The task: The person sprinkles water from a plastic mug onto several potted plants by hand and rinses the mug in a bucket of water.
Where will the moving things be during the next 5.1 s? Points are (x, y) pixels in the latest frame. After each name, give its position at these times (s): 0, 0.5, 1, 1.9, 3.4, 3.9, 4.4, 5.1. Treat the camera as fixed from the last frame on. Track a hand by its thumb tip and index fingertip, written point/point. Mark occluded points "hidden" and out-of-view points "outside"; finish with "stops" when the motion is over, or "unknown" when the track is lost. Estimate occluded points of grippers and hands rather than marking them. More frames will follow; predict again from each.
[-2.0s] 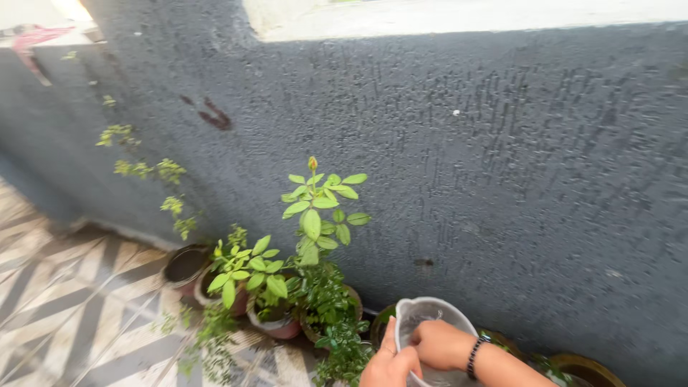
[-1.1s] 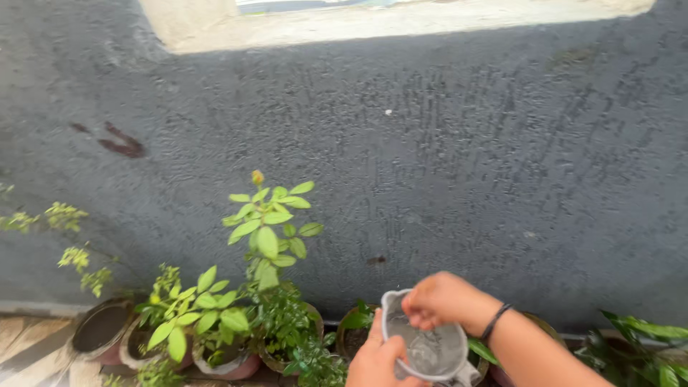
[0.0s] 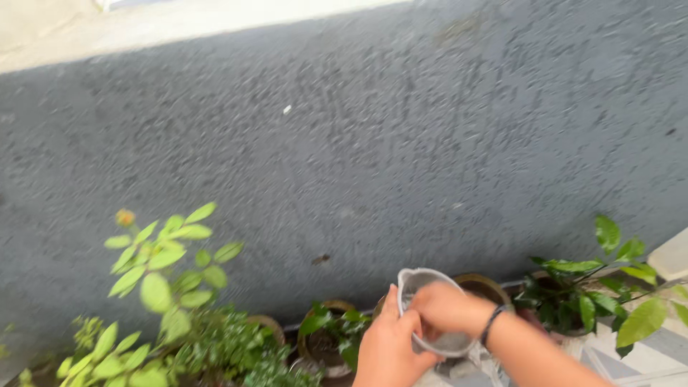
translucent grey plastic mug: (436, 314) (483, 289) (565, 265) (686, 265) (660, 278) (666, 285) outside outside
left hand: (436, 356)/(414, 335) (482, 333)/(458, 312) (568, 303)/(541, 284) (682, 304)/(654, 283) (653, 310)/(627, 295) (657, 313)/(630, 296) outside/(664, 279) outside/(669, 281)
right hand: (416, 313)/(419, 327) (510, 223)/(526, 232) (554, 237)/(545, 247) outside (617, 291)/(612, 294) outside (623, 273)/(627, 286) (685, 231)/(674, 241)

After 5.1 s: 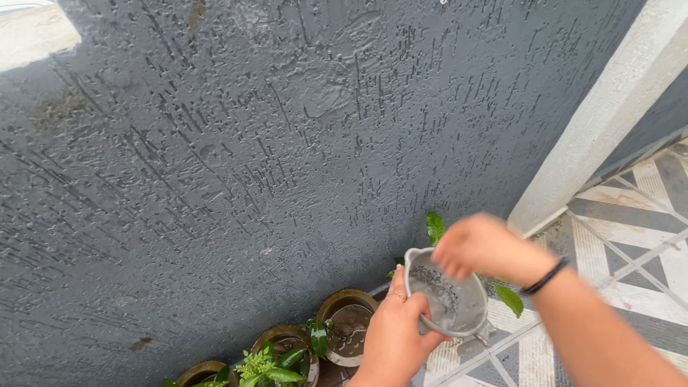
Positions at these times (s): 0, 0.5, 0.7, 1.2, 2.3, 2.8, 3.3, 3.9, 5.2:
translucent grey plastic mug: (447, 293) (443, 292) (431, 286) (411, 282) (239, 371) outside outside outside outside
left hand: (446, 337)/(423, 317) (444, 333)/(420, 315) (434, 325)/(409, 311) (412, 329)/(388, 313) outside outside outside outside outside
right hand: (445, 247)/(441, 257) (426, 271)/(432, 283) (461, 199)/(475, 210) (482, 185)/(469, 193) (261, 278)/(263, 291) outside (182, 319)/(181, 334) outside outside

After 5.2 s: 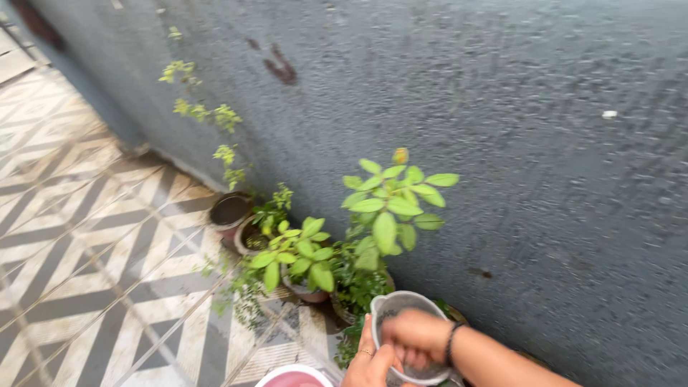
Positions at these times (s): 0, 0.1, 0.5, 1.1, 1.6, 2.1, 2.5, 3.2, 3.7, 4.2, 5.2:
translucent grey plastic mug: (414, 338) (401, 342) (360, 336) (335, 285) (294, 257) (317, 243) (323, 243) (324, 243) (263, 260) (276, 263) (340, 270)
left hand: (415, 377)/(389, 367) (403, 383)/(378, 369) (339, 365)/(336, 372) (308, 306)/(302, 314) (270, 270)/(267, 279) (332, 296)/(285, 271) (348, 271)/(291, 247) (341, 264)/(288, 239) (283, 290)/(236, 270) (295, 293)/(251, 269) (353, 305)/(313, 271)
right hand: (387, 340)/(394, 351) (390, 304)/(410, 306) (368, 272)/(373, 283) (324, 319)/(327, 320) (263, 91)/(263, 108) (308, 268)/(315, 268) (369, 69)/(372, 82) (338, 234)/(335, 233) (264, 108)/(290, 102) (282, 208)/(290, 219) (372, 116)/(379, 138)

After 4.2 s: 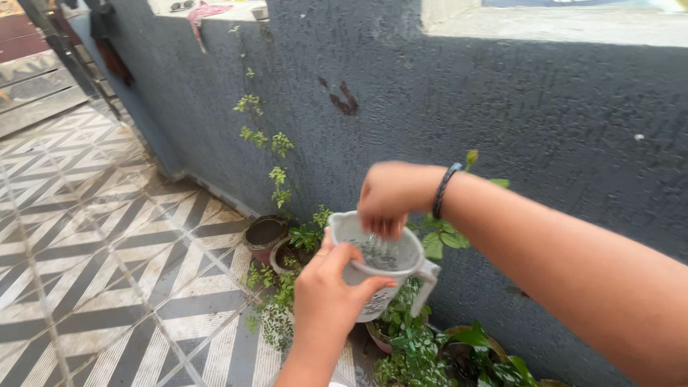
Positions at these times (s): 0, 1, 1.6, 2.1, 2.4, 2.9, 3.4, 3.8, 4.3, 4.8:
translucent grey plastic mug: (376, 259) (429, 265) (408, 284) (397, 289) (411, 288) (398, 294) (414, 275) (442, 271) (438, 279) (435, 316)
left hand: (394, 283)/(354, 264) (444, 292)/(405, 267) (421, 312)/(381, 282) (412, 317)/(372, 292) (430, 321)/(390, 295) (412, 330)/(376, 305) (426, 310)/(390, 282) (456, 302)/(414, 277) (451, 311)/(411, 284) (442, 355)/(408, 327)
right hand: (369, 218)/(374, 228) (453, 144)/(456, 161) (400, 232)/(404, 242) (399, 187)/(401, 195) (408, 310)/(402, 300) (365, 151)/(364, 170) (398, 282)/(406, 280) (441, 199)/(448, 211) (453, 175)/(452, 190) (403, 320)/(405, 331)

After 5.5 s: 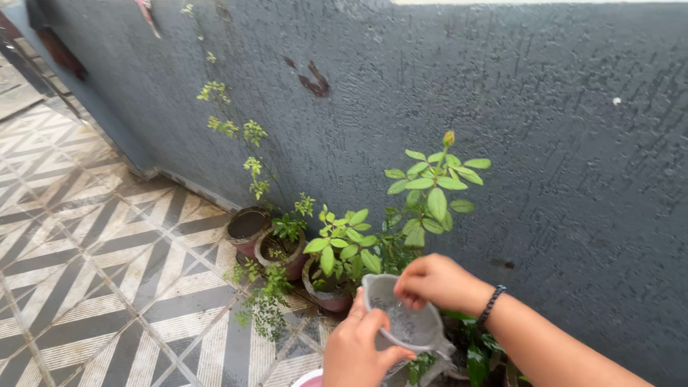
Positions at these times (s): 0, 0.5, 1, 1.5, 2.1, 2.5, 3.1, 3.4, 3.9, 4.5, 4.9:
translucent grey plastic mug: (403, 315) (493, 326) (498, 332) (597, 364) outside outside outside outside outside outside outside
left hand: (412, 358)/(381, 329) (495, 373)/(464, 336) (500, 372)/(472, 339) outside/(559, 370) outside outside outside outside outside outside outside
right hand: (405, 288)/(402, 298) (496, 276)/(502, 288) (563, 251)/(550, 260) (550, 351)/(550, 361) (683, 336)/(672, 344) outside outside outside outside unknown

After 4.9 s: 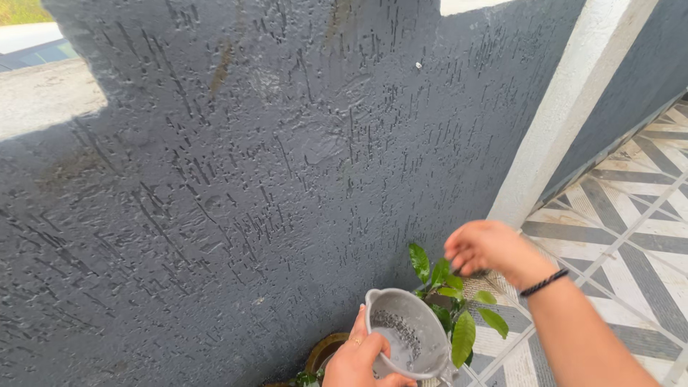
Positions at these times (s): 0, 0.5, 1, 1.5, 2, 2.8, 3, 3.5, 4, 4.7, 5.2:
translucent grey plastic mug: (407, 334) (461, 332) (445, 321) (454, 322) (424, 343) outside outside outside outside outside outside
left hand: (406, 383)/(377, 357) (467, 385)/(436, 356) (463, 364)/(429, 342) (464, 371)/(436, 350) outside/(406, 378) outside outside outside outside outside outside
right hand: (461, 233)/(451, 247) (421, 367)/(409, 360) (469, 214)/(471, 228) (412, 345)/(404, 340) (439, 232)/(440, 246) outside outside outside outside outside unknown

